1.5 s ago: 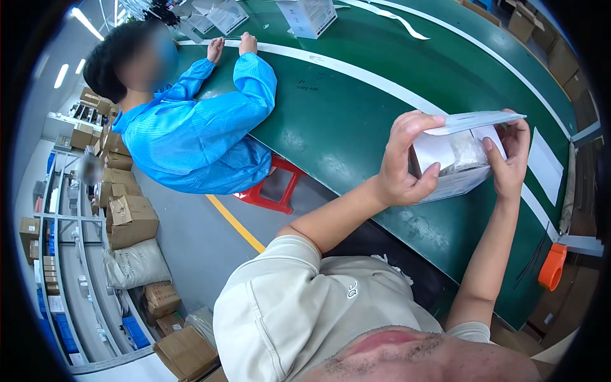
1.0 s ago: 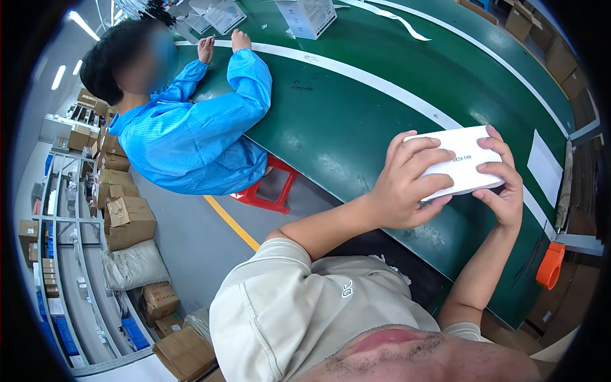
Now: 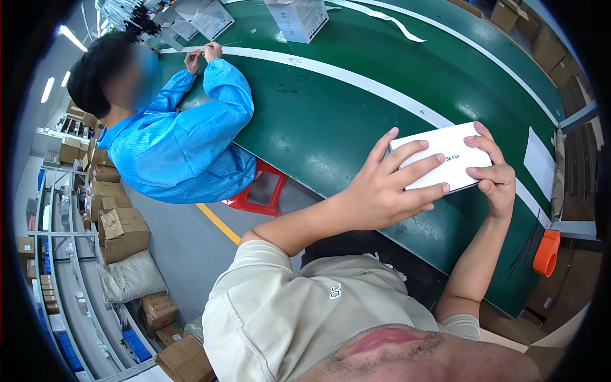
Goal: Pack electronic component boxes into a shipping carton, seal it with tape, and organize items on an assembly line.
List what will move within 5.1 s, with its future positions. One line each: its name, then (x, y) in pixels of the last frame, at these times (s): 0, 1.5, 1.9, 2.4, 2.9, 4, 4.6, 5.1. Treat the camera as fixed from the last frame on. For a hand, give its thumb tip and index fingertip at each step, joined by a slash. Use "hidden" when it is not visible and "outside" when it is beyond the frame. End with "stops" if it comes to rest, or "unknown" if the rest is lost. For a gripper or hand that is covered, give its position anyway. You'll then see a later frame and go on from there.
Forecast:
white desk fan box: (444, 160) (510, 234) stops
white desk fan box: (300, 19) (300, 19) (319, 10) (506, 141) (494, 137) (467, 121) (474, 136) (515, 212)
left hand: (424, 211)/(444, 185) (399, 49)/(385, 26) (315, 6)/(303, 3) (419, 139)/(418, 125) (412, 147)/(431, 122) (435, 145)/(446, 129) (411, 165)/(387, 89) (468, 231)/(489, 178)
right hand: (478, 190)/(468, 171) (487, 135)/(488, 127) (468, 139)/(466, 130) (476, 107)/(478, 87) (468, 120)/(466, 94) (479, 134)/(464, 114) (485, 114)/(480, 97) (477, 118)/(492, 132)

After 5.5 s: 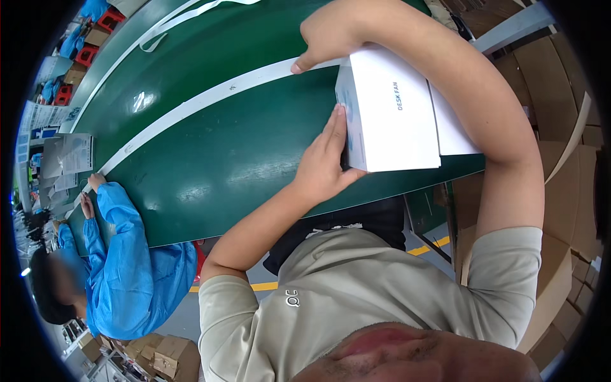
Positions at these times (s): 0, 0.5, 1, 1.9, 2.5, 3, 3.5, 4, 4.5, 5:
white desk fan box: (390, 113) (410, 105) (415, 103) (416, 110) stops
left hand: (367, 166)/(336, 102) (396, 160)/(359, 98) (388, 144)/(369, 91) (380, 134)/(375, 134) (380, 135)/(376, 134) (379, 134)/(374, 136) (379, 136)/(374, 137) stops
right hand: (296, 68)/(328, 49) (329, 65)/(340, 49) (295, 89)/(286, 76) (301, 87)/(284, 74) (301, 89)/(286, 76) (301, 88)/(287, 75) (302, 90)/(286, 76) (299, 89)/(284, 76) stops

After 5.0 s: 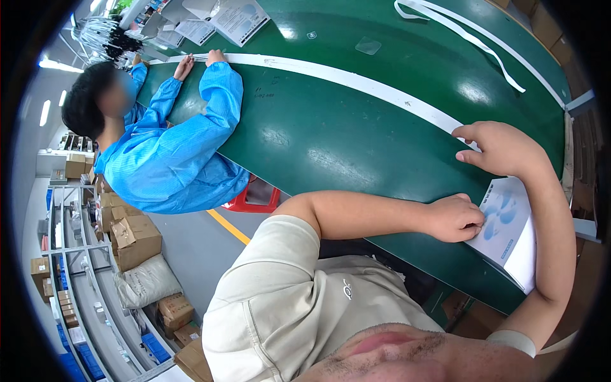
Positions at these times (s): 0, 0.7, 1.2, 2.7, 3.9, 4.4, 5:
white desk fan box: (239, 22) (239, 22) (239, 22) (239, 22) (316, 26) (526, 238) (526, 229)
left hand: (474, 232)/(472, 231) (477, 250)/(476, 248) (478, 251)/(477, 248) (475, 247)/(475, 244) (287, 15)/(277, 13) (413, 163)/(404, 152) (391, 151)/(339, 98)
right hand: (466, 158)/(462, 138) (474, 182)/(471, 159) (478, 171)/(487, 170) (473, 169)/(480, 168) (474, 161)/(473, 144) (477, 147)/(483, 112) (462, 128)/(469, 96)

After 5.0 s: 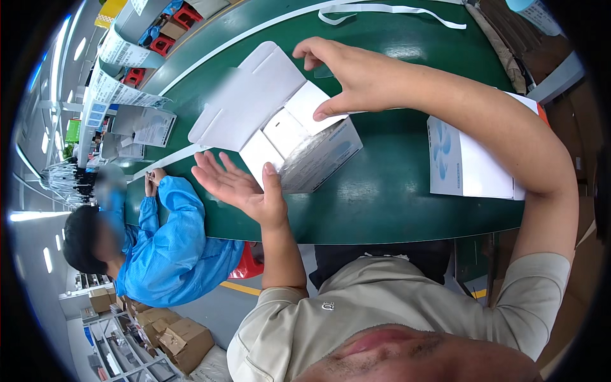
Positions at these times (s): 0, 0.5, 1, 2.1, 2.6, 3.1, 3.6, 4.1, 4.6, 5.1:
white desk fan box: (304, 141) (310, 142) (306, 139) (399, 132) (381, 147) (371, 151) (417, 158) stops
left hand: (263, 163)/(209, 155) (294, 172)/(277, 157) (284, 183)/(280, 165) (402, 178)/(393, 149) (366, 188)/(361, 155) (349, 177)/(352, 144) (387, 177)/(380, 165) (394, 178)/(383, 169) (396, 178)/(383, 171) (238, 98)/(222, 89)
right hand: (317, 103)/(303, 77) (334, 134)/(299, 113) (329, 146)/(294, 133) (326, 86)/(348, 82) (347, 103)/(349, 101) (313, 136)/(314, 126) (338, 137)/(341, 125) (344, 132)/(346, 121) (345, 132)/(345, 122) (343, 131)/(341, 121)

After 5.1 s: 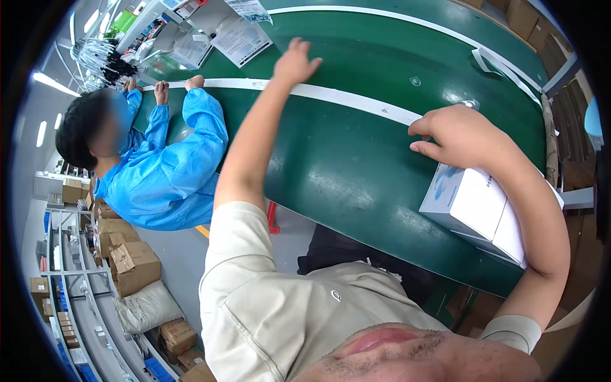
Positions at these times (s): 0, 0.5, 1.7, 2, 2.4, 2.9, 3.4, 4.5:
white desk fan box: (239, 40) (246, 39) (375, 134) (368, 132) (390, 126) (382, 132) (391, 139) (425, 159)
left hand: (318, 61)/(305, 44) (232, 38)/(229, 36) (341, 162)/(311, 135) (341, 142)/(340, 116) (322, 127)/(276, 91) (325, 164)/(337, 150) (318, 154)/(323, 129) (371, 183)/(363, 154)
right hand: (422, 147)/(421, 137) (420, 150)/(422, 140) (404, 145)/(389, 118) (394, 139)/(390, 125) (397, 116)/(397, 95) (391, 152)/(376, 112) (382, 139)/(356, 114) (391, 108)/(401, 103)

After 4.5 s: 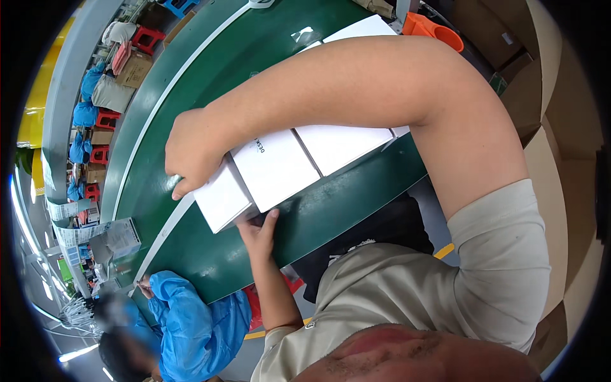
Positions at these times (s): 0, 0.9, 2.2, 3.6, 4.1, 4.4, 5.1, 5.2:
white desk fan box: (224, 196) (223, 188) (243, 171) (259, 157) (258, 157) (262, 153) (254, 159) (254, 159)
left hand: (267, 214)/(244, 203) (262, 213)/(251, 200) (275, 203)/(243, 189) (298, 195)/(239, 179) (298, 196)/(237, 182) unknown
right hand: (183, 197)/(196, 171) (193, 174)/(221, 148) (201, 168)/(227, 142) (203, 147)/(228, 127) (203, 150)/(227, 126) (203, 147)/(225, 119) (202, 147)/(226, 125) (203, 150)/(227, 124)

